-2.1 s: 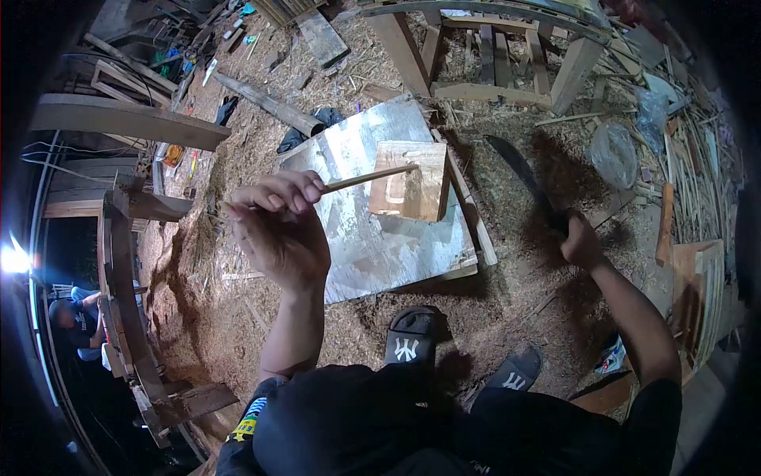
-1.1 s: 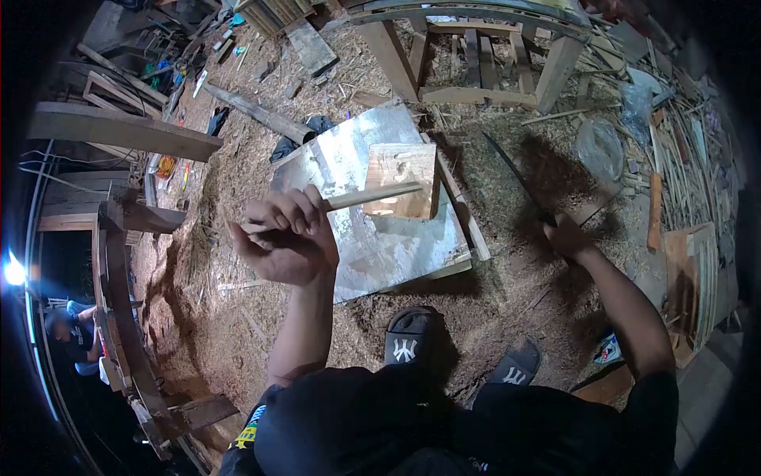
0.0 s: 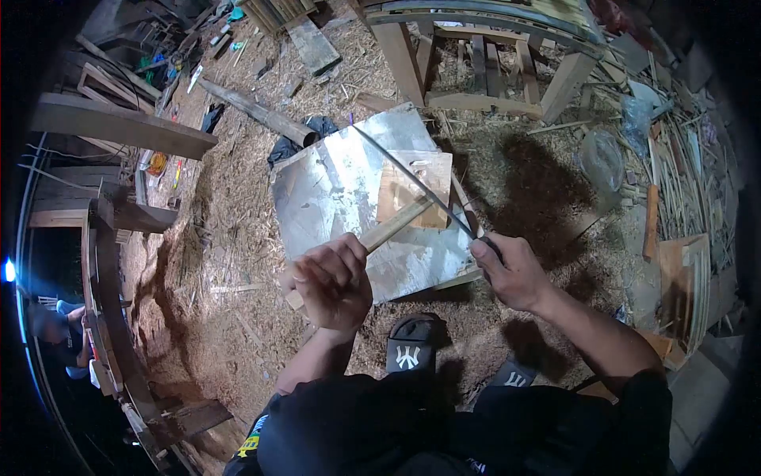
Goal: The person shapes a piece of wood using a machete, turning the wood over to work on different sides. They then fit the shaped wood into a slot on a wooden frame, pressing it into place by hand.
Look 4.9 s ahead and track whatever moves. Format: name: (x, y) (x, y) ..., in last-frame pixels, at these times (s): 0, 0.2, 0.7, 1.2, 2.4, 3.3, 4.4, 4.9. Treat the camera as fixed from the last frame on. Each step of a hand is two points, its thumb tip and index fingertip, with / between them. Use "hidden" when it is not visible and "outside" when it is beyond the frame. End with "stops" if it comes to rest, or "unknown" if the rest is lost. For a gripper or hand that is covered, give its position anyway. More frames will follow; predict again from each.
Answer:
machete with black handle: (426, 190) (422, 183) (420, 191) (427, 191) (438, 176) (431, 195) (434, 190) (455, 173)
thin flat wood strip: (364, 244) (361, 242) (368, 245) (372, 241) (378, 241) (375, 243) (383, 228) (384, 228)
left hand: (275, 269)/(327, 291) (272, 257)/(319, 285) (289, 260)/(332, 287) (286, 252)/(329, 276) (292, 236)/(333, 274) (287, 235)/(329, 268) (310, 190)/(356, 241) (307, 184)/(352, 235)
right hand: (472, 240)/(484, 258) (469, 239)/(483, 257) (466, 239)/(481, 257) (470, 236)/(483, 259) (475, 229)/(489, 260) (467, 234)/(482, 270) (471, 235)/(486, 266) (490, 231)/(496, 268)

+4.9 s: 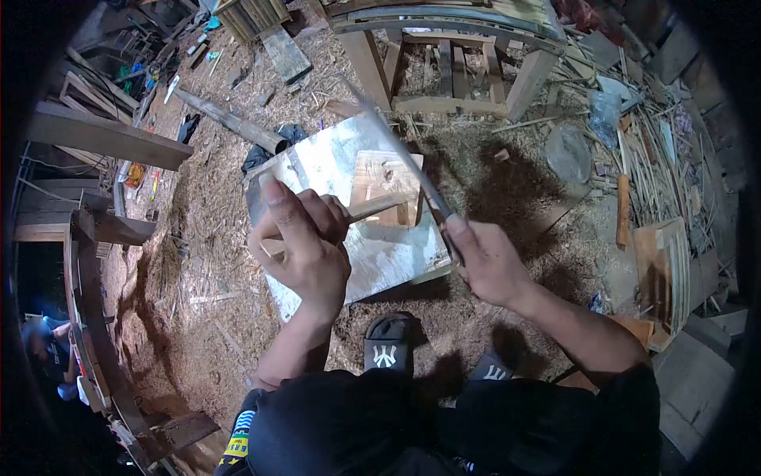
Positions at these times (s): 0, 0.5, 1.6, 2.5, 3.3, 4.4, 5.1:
machete with black handle: (414, 169) (404, 180) (427, 192) (400, 191) (398, 194) stops
thin flat wood strip: (340, 218) (336, 223) (334, 223) (329, 240) (354, 247) (336, 237) (327, 242)
left hand: (270, 180)/(312, 226) (258, 195)/(306, 243) (259, 192)/(303, 242) (242, 257)/(286, 283) (293, 288)/(325, 305) (239, 255)/(299, 279) (228, 261)/(286, 293)
right hand: (448, 221)/(459, 258) (438, 234)/(450, 264) (451, 253)/(447, 264) (438, 256)/(437, 214) (438, 247)/(427, 205) (437, 251)/(424, 218) (433, 245)/(421, 212)

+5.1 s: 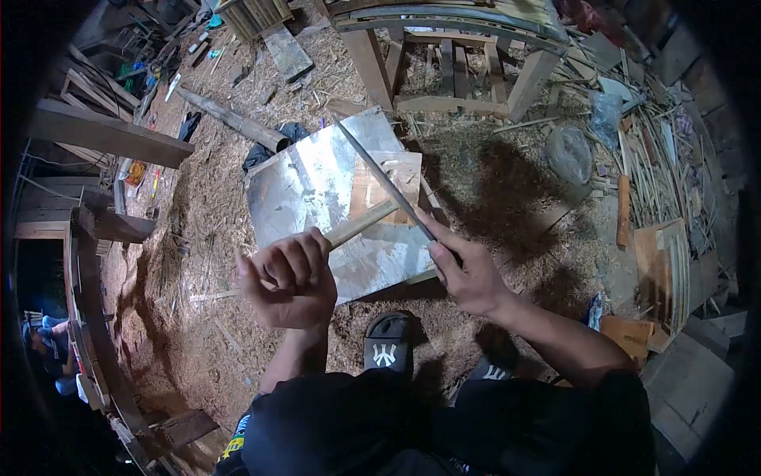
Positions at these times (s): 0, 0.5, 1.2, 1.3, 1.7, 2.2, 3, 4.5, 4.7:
machete with black handle: (400, 198) (419, 157) (395, 198) (400, 199) (395, 199) (412, 193) (407, 194) (414, 199) (414, 197)
left hand: (230, 257)/(287, 291) (257, 241)/(299, 281) (255, 243)/(302, 278) (252, 241)/(301, 278) (258, 235)/(302, 270) (258, 221)/(302, 260) (254, 213)/(297, 259) (248, 216)/(295, 260) (248, 215)/(295, 257)
right hand: (435, 244)/(422, 211) (455, 246)/(450, 199) (436, 254)/(430, 211) (434, 251)/(426, 213) (430, 255)/(420, 215) (443, 245)/(435, 211) (442, 245)/(434, 206) (439, 257)/(430, 215) (444, 248)/(435, 211)

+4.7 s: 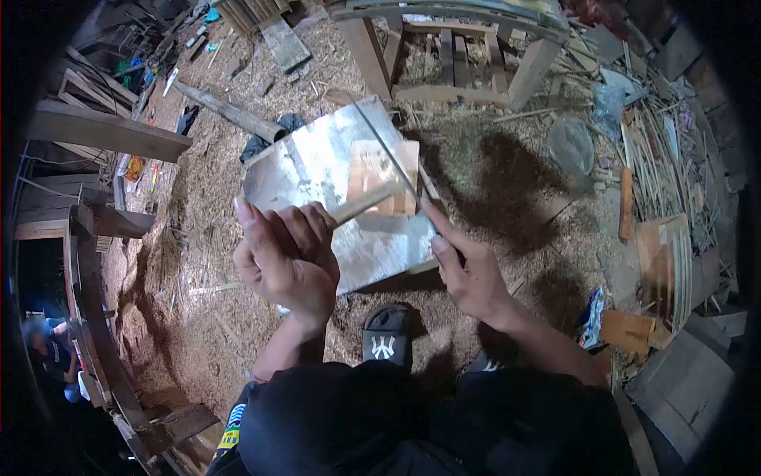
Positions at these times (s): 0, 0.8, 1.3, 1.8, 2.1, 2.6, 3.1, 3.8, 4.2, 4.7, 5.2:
machete with black handle: (410, 186) (403, 165) (425, 199) (415, 197) (392, 196) (399, 197) (376, 185) (428, 195) (418, 193) (419, 192) (407, 192)
thin flat wood strip: (327, 219) (327, 219) (308, 198) (318, 220) (315, 226) (321, 224) (320, 226) (324, 229) (347, 237) (339, 231) (324, 238)
left hand: (235, 205)/(285, 248) (235, 208)/(282, 252) (216, 182)/(240, 203) (222, 213)/(256, 248) (225, 221)/(263, 255) (225, 218)/(265, 252) (227, 218)/(270, 252) (227, 231)/(268, 266) (258, 305)/(302, 298) (246, 305)/(305, 293) (208, 268)/(280, 292)
right hand: (441, 239)/(432, 200) (442, 243)/(431, 202) (452, 221)/(433, 199) (437, 240)/(427, 210) (429, 247)/(419, 203) (432, 251)/(423, 210) (428, 261)/(417, 214) (446, 248)/(440, 210) (443, 252)/(438, 216) stops

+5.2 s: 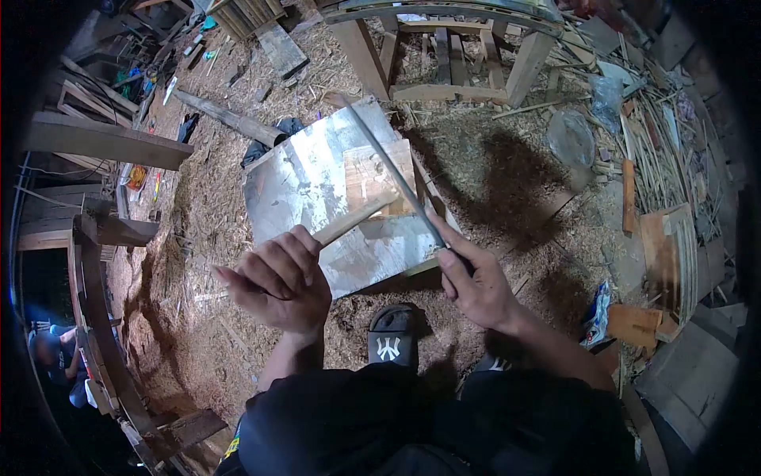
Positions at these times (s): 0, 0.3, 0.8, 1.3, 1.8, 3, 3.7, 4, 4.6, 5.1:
machete with black handle: (405, 190) (406, 155) (380, 192) (395, 168) (398, 167) (427, 180) (389, 176) (392, 184) (395, 158) (418, 171)
thin flat wood strip: (321, 238) (300, 228) (313, 236) (324, 217) (336, 216) (325, 216) (351, 233) (354, 231) (356, 227) (353, 224)
left hand: (208, 271)/(279, 293) (191, 258)/(278, 270) (207, 287)/(292, 281) (214, 260)/(297, 263) (223, 265)/(308, 265) (217, 250)/(287, 258) (277, 308)/(324, 291) (282, 305)/(324, 288) (294, 296)/(325, 287) (294, 286)/(321, 283)
right hand: (442, 254)/(433, 215) (453, 204)/(451, 170) (427, 238)/(442, 256) (438, 204)/(452, 223) (434, 207)/(448, 224) (452, 197)/(460, 233) (433, 223)/(442, 238) (430, 223)/(449, 244) (435, 220)/(450, 239) (438, 217)/(455, 246)

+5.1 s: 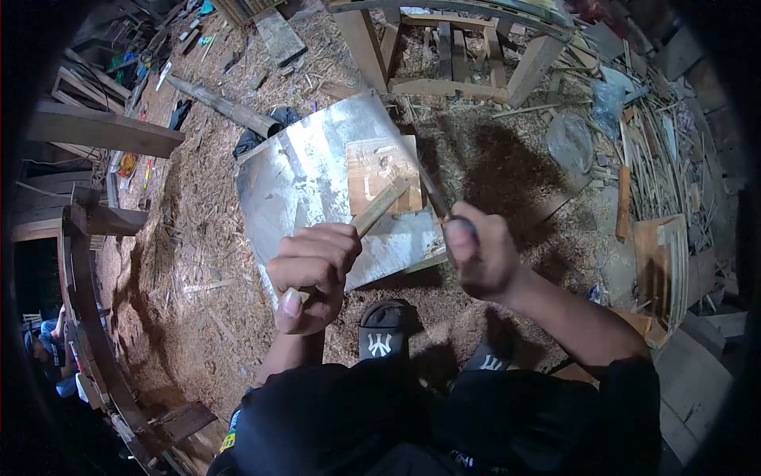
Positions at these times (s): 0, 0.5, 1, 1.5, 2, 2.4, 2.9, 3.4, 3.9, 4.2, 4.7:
machete with black handle: (421, 173) (388, 178) (382, 178) (389, 155) (394, 185) (395, 183) (404, 177) (403, 182) (429, 190) (436, 178) (390, 169)
thin flat wood strip: (356, 228) (351, 229) (350, 227) (349, 225) (343, 224) (345, 226) (343, 225) (337, 226) (314, 210) (327, 222) (373, 250)
left hand: (295, 296)/(320, 287) (285, 281)/(314, 278) (277, 279)/(312, 278) (267, 275)/(311, 275) (264, 270)/(309, 272) (265, 271)/(311, 273) (261, 273)/(308, 275) (245, 265)/(300, 274) (223, 223)/(260, 244) (231, 250)/(276, 268) (348, 343)/(344, 307)
right hand: (441, 222)/(455, 250) (431, 218)/(446, 241) (432, 212)/(450, 238) (434, 212)/(449, 239) (433, 222)/(448, 239) (437, 221)/(453, 244) (446, 218)/(466, 243) (443, 224)/(463, 246) (459, 204)/(473, 249) (465, 201)/(478, 246) (447, 225)/(463, 251)

